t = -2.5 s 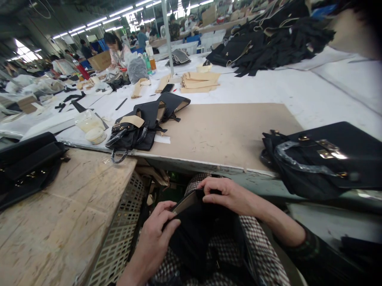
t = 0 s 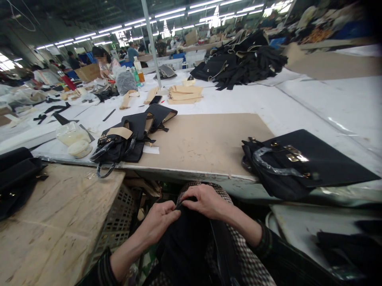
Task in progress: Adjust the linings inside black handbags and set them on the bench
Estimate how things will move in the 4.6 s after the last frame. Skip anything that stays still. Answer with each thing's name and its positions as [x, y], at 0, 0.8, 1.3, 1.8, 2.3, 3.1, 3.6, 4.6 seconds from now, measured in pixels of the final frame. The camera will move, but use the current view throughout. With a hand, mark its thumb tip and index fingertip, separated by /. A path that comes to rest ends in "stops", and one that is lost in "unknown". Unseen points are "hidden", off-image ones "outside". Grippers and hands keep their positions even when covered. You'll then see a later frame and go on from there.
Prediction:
black handbag with gold clasp: [190, 246] [189, 254] [192, 246] [228, 254] [230, 275] [239, 278] [239, 280] outside
left hand: [180, 211]/[175, 220] [162, 232]/[171, 234] [198, 210]/[197, 209] [201, 218]/[200, 214] [214, 247]/[220, 228] [218, 233]/[209, 232] [217, 229]/[206, 227] [213, 234]/[200, 227]
right hand: [186, 202]/[181, 201] [188, 208]/[183, 209] [223, 232]/[220, 194] [299, 281]/[274, 227] unknown

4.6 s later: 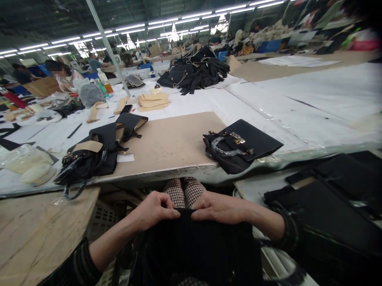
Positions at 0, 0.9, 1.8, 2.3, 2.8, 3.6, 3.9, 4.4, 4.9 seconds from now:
black handbag with gold clasp: [200, 248] [213, 259] [205, 235] [207, 233] [203, 237] [204, 233] [204, 235] [205, 237] [204, 238]
left hand: [180, 215]/[171, 214] [190, 219]/[181, 203] [183, 214]/[183, 212] [188, 199]/[182, 211] [184, 219]/[182, 216] [183, 209]/[181, 204] [179, 207]/[176, 202] [179, 207]/[180, 207] [178, 211]/[179, 212]
right hand: [196, 219]/[211, 223] [192, 226]/[200, 226] [193, 208]/[196, 211] [195, 207]/[203, 210] [193, 210]/[194, 213] [192, 205]/[190, 202] [190, 207]/[189, 207] stops

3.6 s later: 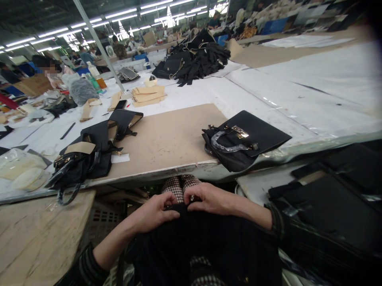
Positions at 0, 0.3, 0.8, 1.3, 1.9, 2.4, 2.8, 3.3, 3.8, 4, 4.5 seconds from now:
left hand: [180, 215]/[178, 209] [175, 213]/[172, 207] [176, 213]/[177, 213] [175, 216]/[176, 218] [177, 208]/[171, 211] [177, 206]/[171, 207] [180, 208]/[180, 204] [178, 223]/[179, 221] [174, 215]/[177, 215] [172, 215]/[175, 211] [171, 209]/[170, 209]
right hand: [190, 210]/[188, 206] [187, 212]/[187, 212] [188, 214]/[187, 213] [188, 211]/[185, 212] [188, 207]/[190, 205] [190, 208]/[188, 211] [185, 213]/[184, 214] [185, 216]/[182, 219] [183, 219]/[184, 219] [183, 217]/[185, 218] [183, 216]/[189, 211]

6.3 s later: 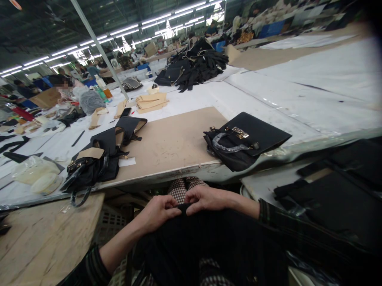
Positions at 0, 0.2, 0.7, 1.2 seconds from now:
left hand: [181, 211]/[179, 208] [180, 210]/[181, 215] [175, 210]/[179, 218] [162, 218]/[166, 224]
right hand: [188, 215]/[188, 210] [185, 216]/[186, 212] [188, 209]/[195, 211] [201, 206]/[198, 211]

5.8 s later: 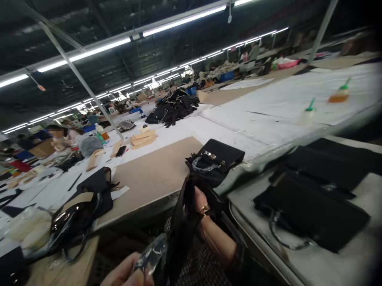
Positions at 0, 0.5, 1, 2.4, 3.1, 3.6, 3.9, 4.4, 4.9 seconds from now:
black handbag with gold clasp: [191, 234] [189, 268] [173, 279] [165, 273] [167, 272] [167, 272] [168, 270] [170, 270] [170, 272]
right hand: [191, 184]/[182, 183] outside [169, 239]/[168, 235] [168, 227]/[174, 230] [170, 225]/[177, 230] [172, 225]/[178, 230] [173, 226]/[180, 230] [177, 238]/[184, 241] [178, 239]/[185, 240]

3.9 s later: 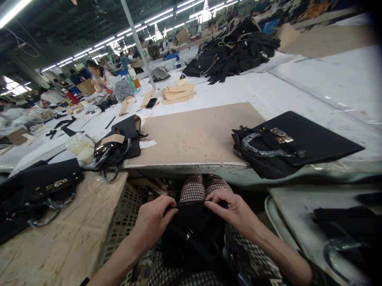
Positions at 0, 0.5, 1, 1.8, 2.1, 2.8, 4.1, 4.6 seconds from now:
left hand: [175, 209]/[175, 210] [174, 210]/[174, 210] [173, 211]/[174, 210] [170, 212]/[170, 212] [172, 215]/[172, 217] [176, 208]/[175, 213] [189, 209]/[189, 214] [199, 209]/[191, 216]
right hand: [208, 202]/[216, 210] [214, 220]/[222, 225] [214, 221]/[222, 224] [209, 212]/[215, 214] [209, 209]/[215, 212] [209, 205]/[214, 208] [206, 205]/[212, 210] [209, 215]/[216, 216]

